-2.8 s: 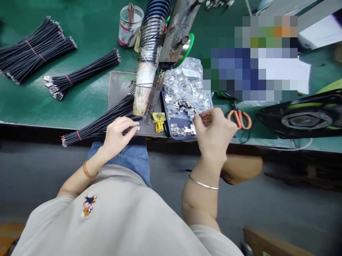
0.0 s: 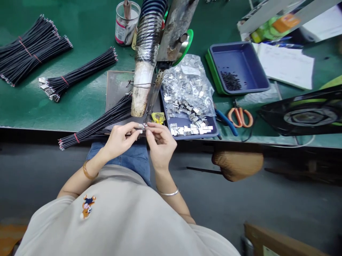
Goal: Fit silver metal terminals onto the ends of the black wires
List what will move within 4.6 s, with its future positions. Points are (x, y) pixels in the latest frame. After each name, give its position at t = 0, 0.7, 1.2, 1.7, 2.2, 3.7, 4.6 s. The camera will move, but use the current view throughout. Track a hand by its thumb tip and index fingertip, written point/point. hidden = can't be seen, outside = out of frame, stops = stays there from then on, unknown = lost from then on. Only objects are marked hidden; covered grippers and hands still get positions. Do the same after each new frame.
left hand: (140, 132)/(143, 130) (143, 129)/(142, 132) (143, 129)/(143, 131) (143, 125)/(144, 130) (144, 126)/(144, 130) (144, 134)/(143, 136) (144, 136)/(142, 139)
right hand: (148, 131)/(146, 132) (148, 134)/(149, 137) (149, 132)/(148, 133) (147, 128)/(148, 131) (148, 129)/(147, 132) (149, 134)/(147, 136) (154, 134)/(155, 139)

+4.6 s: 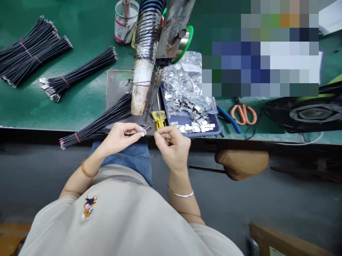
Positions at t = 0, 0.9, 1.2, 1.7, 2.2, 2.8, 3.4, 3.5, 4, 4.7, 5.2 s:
silver metal terminal: (148, 129) (148, 123) (149, 123) (148, 125) (149, 123) (148, 123) (146, 151) stops
silver metal terminal: hidden hidden hidden hidden hidden hidden hidden hidden (193, 109) (146, 126) (147, 127)
left hand: (144, 135)/(143, 138) (148, 126)/(146, 130) (148, 128)/(146, 132) (146, 128)/(143, 135) (147, 126)/(143, 134) (147, 127)/(142, 134) (140, 139)/(145, 139) (138, 132)/(142, 132) (138, 129)/(138, 131) (144, 133)/(142, 132) (142, 133)/(144, 134)
right hand: (154, 133)/(155, 138) (149, 127)/(151, 132) (150, 128)/(152, 132) (150, 129)/(151, 133) (151, 129)/(151, 133) (151, 129)/(152, 135) (206, 121)/(212, 116) (199, 119)/(204, 121) (194, 109)/(194, 113) (149, 129)/(145, 130) (150, 131)/(147, 134)

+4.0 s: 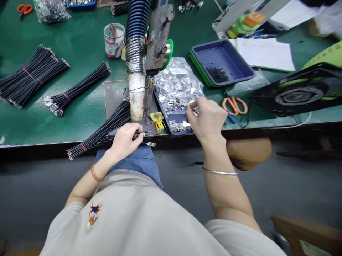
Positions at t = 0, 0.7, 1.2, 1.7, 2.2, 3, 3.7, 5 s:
silver metal terminal: (188, 108) (148, 128) (148, 129) (156, 124) (147, 129) (148, 127) stops
left hand: (140, 132)/(140, 134) (147, 135)/(145, 135) (145, 136)/(147, 137) (150, 135)/(145, 135) (150, 132)/(147, 133) (144, 132)/(145, 135) (148, 131)/(148, 133) (145, 130)/(146, 131)
right hand: (189, 108)/(189, 111) (150, 131)/(148, 133) (152, 133)/(150, 136) (160, 131)/(155, 130) (153, 135)/(153, 136) (152, 133)/(151, 136) (153, 134)/(152, 138) (153, 131)/(154, 136)

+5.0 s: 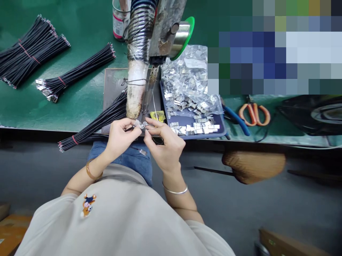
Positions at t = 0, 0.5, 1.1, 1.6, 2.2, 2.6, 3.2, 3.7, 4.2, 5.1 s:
silver metal terminal: (144, 125) (144, 125) (145, 125) (144, 128) (144, 127) (144, 124) (145, 129) (141, 139) (145, 135) (143, 123)
left hand: (139, 129)/(140, 130) (139, 129)/(140, 131) (139, 130)/(139, 133) (140, 132)/(140, 134) (140, 131)/(141, 133) (140, 129)/(140, 131) (142, 132)/(141, 136) (138, 140)/(137, 147) (143, 139)/(141, 140) (141, 127)/(140, 129)
right hand: (147, 131)/(146, 137) (146, 130)/(145, 136) (153, 130)/(151, 132) (148, 132)/(146, 134) (147, 131)/(146, 136) (146, 128)/(144, 134) (147, 132)/(144, 135) (148, 132)/(149, 135) (156, 134)/(155, 138) (146, 129)/(145, 133)

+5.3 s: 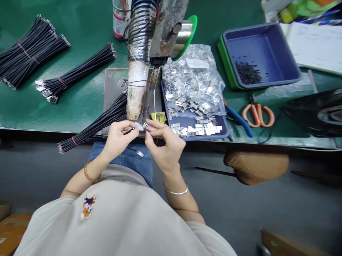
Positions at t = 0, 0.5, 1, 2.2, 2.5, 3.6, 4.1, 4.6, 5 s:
silver metal terminal: (144, 126) (146, 143) (136, 153) stops
silver metal terminal: hidden hidden hidden (144, 132) (142, 133) (142, 129) (144, 124) (144, 126) (145, 128)
black wire: hidden hidden (97, 128) (107, 137) stops
left hand: (141, 130)/(141, 132) (142, 147)/(143, 148) (128, 125)/(121, 125) (142, 138)/(142, 138) (141, 137)/(140, 141) (143, 130)/(139, 134) (143, 126)/(140, 131) (141, 128)/(140, 133) (140, 131)/(139, 135)
right hand: (147, 133)/(147, 139) (208, 143)/(208, 141) (193, 112)/(198, 115) (146, 136)/(143, 138) (143, 137)/(141, 139) (143, 138)/(142, 142) (146, 132)/(144, 133) (146, 131)/(143, 134) (164, 135)/(163, 135)

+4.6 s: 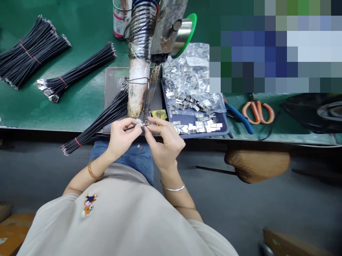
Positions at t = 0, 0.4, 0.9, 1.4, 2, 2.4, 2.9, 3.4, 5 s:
silver metal terminal: (145, 123) (146, 126) (146, 125) (146, 126) (146, 133) (146, 133) (148, 134) (144, 126) hidden
left hand: (142, 125)/(141, 130) (142, 128)/(141, 133) (142, 127)/(141, 132) (143, 128)/(141, 133) (143, 137)/(142, 137) (144, 134)/(140, 140) (145, 138)/(141, 139) (146, 127)/(139, 131) (126, 121)/(130, 120)
right hand: (147, 129)/(144, 132) (165, 132)/(165, 131) (149, 130)/(148, 132) (149, 131)/(149, 136) (150, 131)/(150, 134) (148, 134)/(147, 133) (150, 135)/(151, 139) (147, 132)/(147, 134) unknown

